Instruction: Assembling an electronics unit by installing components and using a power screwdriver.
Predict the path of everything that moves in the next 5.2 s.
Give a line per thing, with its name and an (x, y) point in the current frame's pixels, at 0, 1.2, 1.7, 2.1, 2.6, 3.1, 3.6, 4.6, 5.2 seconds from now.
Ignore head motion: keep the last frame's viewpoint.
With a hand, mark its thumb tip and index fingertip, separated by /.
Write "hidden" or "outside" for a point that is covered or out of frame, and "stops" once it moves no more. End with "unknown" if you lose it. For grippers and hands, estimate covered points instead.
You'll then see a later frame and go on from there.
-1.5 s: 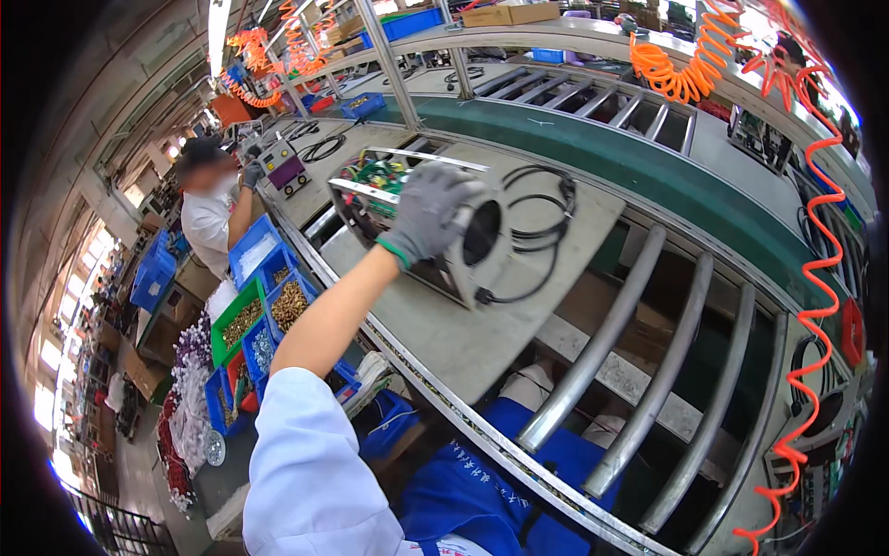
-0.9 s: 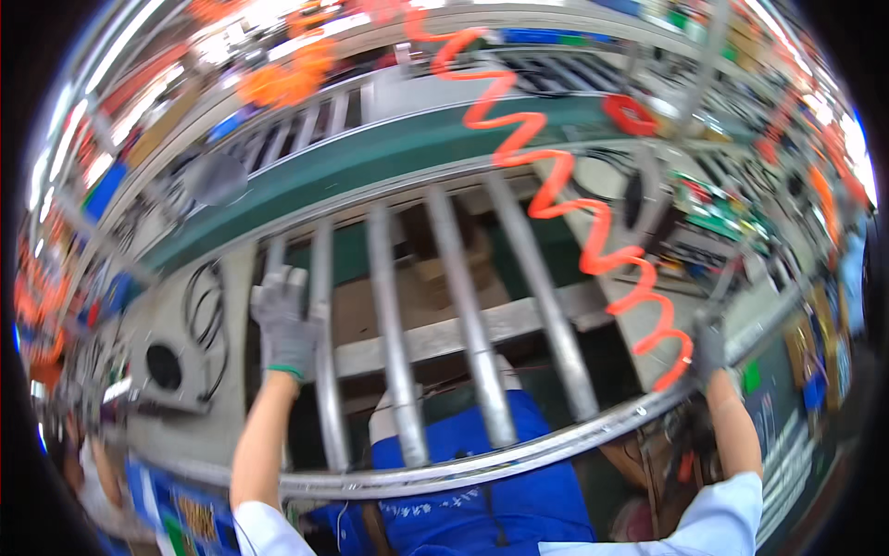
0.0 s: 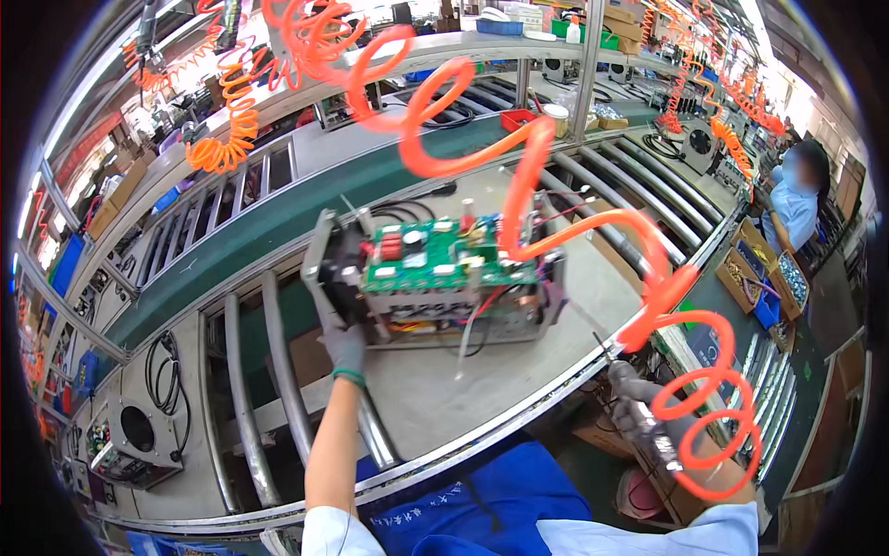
electronics unit with green circuit board: (438, 278) (332, 387) stops
grey pallet board: (465, 327) (357, 343) stops
pneumatic screwdriver on orange coiled hose: (642, 414) (453, 325) (453, 325) (453, 325) hidden hidden hidden hidden hidden
green-red twisted wire: hidden (404, 252) (404, 252) (404, 252) (404, 252) hidden hidden (348, 253) (410, 251)
red wire with white connector: hidden (431, 281) (431, 281) (431, 281) (431, 281) (372, 289) (366, 295) hidden (405, 287)
left hand: (354, 319)/(350, 312) (322, 344)/(301, 297) (384, 298)/(377, 299) (374, 288)/(375, 288) (352, 272)/(352, 270) (334, 298)/(333, 286) (344, 308)/(338, 300) (362, 331)/(345, 305) (331, 284)/(324, 281)
right hand: (626, 377)/(619, 388) (555, 329)/(521, 334) (578, 348)/(544, 350) (595, 316)/(545, 316) (453, 262)/(424, 230) (361, 293)/(356, 281) (360, 297)/(359, 288) (398, 314)/(390, 301) (430, 251)/(459, 248)

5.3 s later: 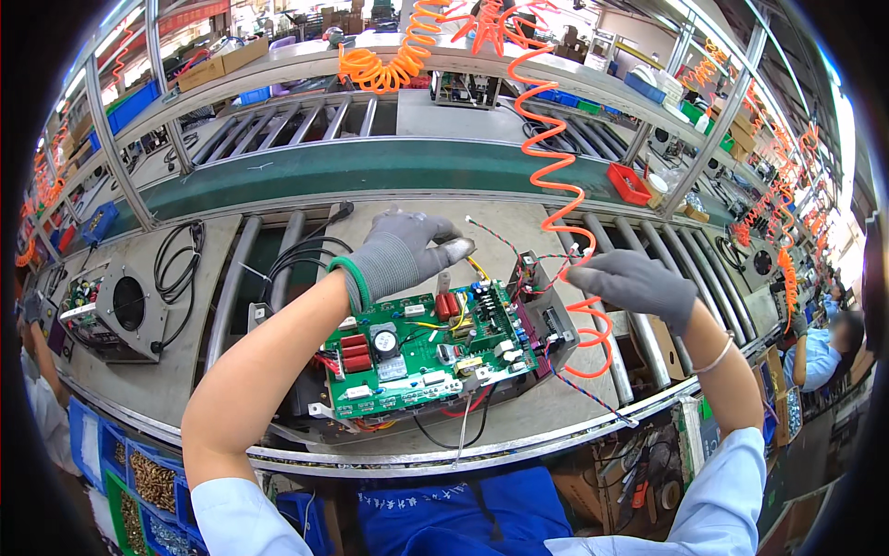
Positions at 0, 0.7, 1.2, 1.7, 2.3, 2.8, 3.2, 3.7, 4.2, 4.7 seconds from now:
red-black twisted wire: (495, 235) (498, 238) (493, 253) (482, 256) (491, 274) (489, 278) (491, 278) (499, 258) stops
green-red twisted wire: (556, 256) (537, 230) (521, 210) (468, 248) (468, 248) (468, 248) (480, 240) (497, 229) stops
red wire with white connector: (550, 284) (550, 284) (550, 284) (550, 284) (550, 284) (550, 284) (550, 284) (550, 284) (548, 283) (513, 279)
left hand: (465, 250)/(448, 244) (480, 244)/(480, 226) (460, 243)/(459, 250) (466, 261)/(458, 250) (474, 331)/(450, 295) (477, 333)/(449, 297) (463, 263)/(446, 271) (471, 220)/(467, 237) (477, 228)/(477, 233) (507, 289)/(492, 289)
right hand: (574, 280)/(580, 281) (491, 254)/(496, 251) (511, 237)/(505, 229) (487, 258)/(486, 253) (499, 280)/(493, 276) (500, 282)/(496, 280) (500, 282)/(496, 279) (562, 237)/(558, 233) (566, 277)/(552, 267) (529, 290)/(518, 275)

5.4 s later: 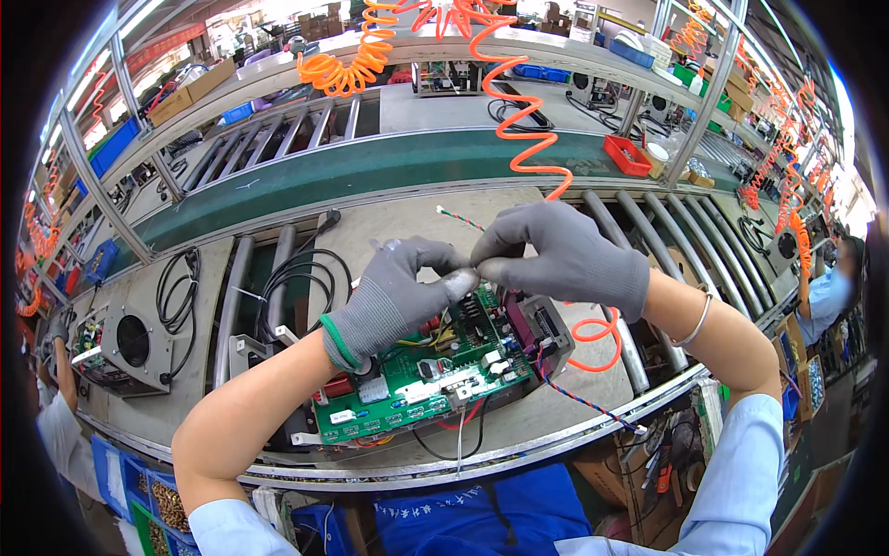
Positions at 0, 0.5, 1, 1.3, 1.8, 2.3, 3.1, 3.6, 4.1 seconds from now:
green-red twisted wire: (464, 220) (464, 220) (464, 220) (464, 220) (464, 220) (422, 240) (457, 277) (505, 285) (495, 294)
red wire with white connector: (476, 270) (479, 271) (478, 272) (479, 272) (506, 282) (506, 282) hidden hidden hidden
left hand: (471, 285)/(462, 278) (458, 270)/(443, 272) (459, 272)/(444, 280) (461, 271)/(445, 283) (451, 247)/(434, 266) (427, 217)/(429, 224) (458, 259)/(458, 276) (438, 235)/(431, 257) (443, 243)/(433, 263)
right hand: (495, 277)/(487, 267) (503, 277)/(509, 275) (500, 279)/(504, 273) (499, 281)/(504, 277) (492, 207)/(495, 209) (453, 235)/(455, 237) (487, 282)/(483, 268) (531, 330)/(532, 326) (535, 322)/(528, 318)

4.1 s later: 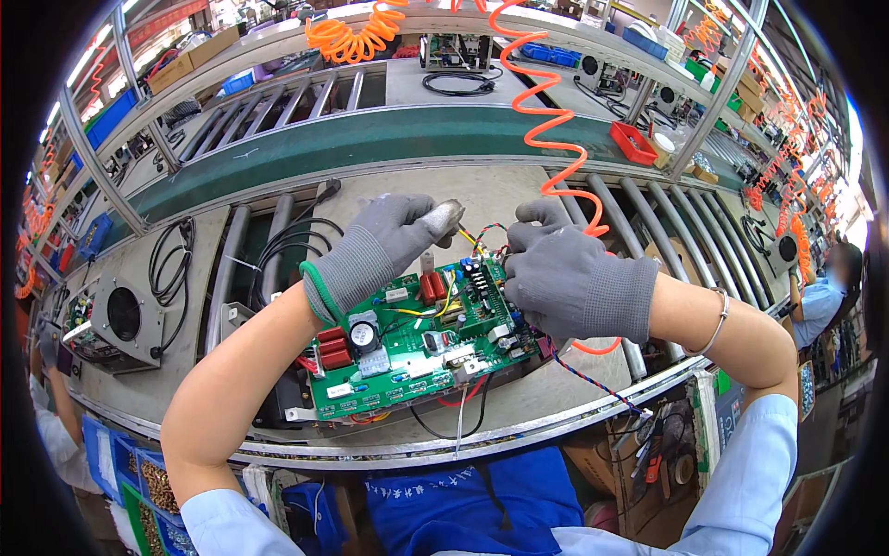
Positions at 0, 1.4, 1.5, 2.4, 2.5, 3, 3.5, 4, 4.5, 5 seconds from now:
blue-red twisted wire: (597, 385) (597, 385) (597, 385) (506, 240) (497, 232) (512, 230) (517, 272) (504, 279) (525, 268) (525, 268)
white ribbon wire: (461, 417) (461, 417) (461, 417) (461, 417) (461, 417) (461, 417) (461, 417) (461, 417) (447, 410) (524, 330)
left hand: (453, 211)/(439, 233) (563, 456)/(599, 433) (552, 461)/(583, 439) (481, 252)/(481, 228) (470, 242)/(480, 213) (483, 281)/(474, 230) (470, 293)/(457, 258) (472, 292)/(456, 255) (458, 440)/(439, 438) (532, 372)/(523, 348)
right hand: (542, 298)/(536, 294) (549, 253)/(518, 237) (542, 253)/(511, 237) (525, 252)/(510, 250) (523, 245)/(510, 241) (498, 204)/(495, 199) (495, 248)/(488, 244) (485, 256)/(481, 247) (513, 209)/(504, 191) (568, 269)/(558, 251)

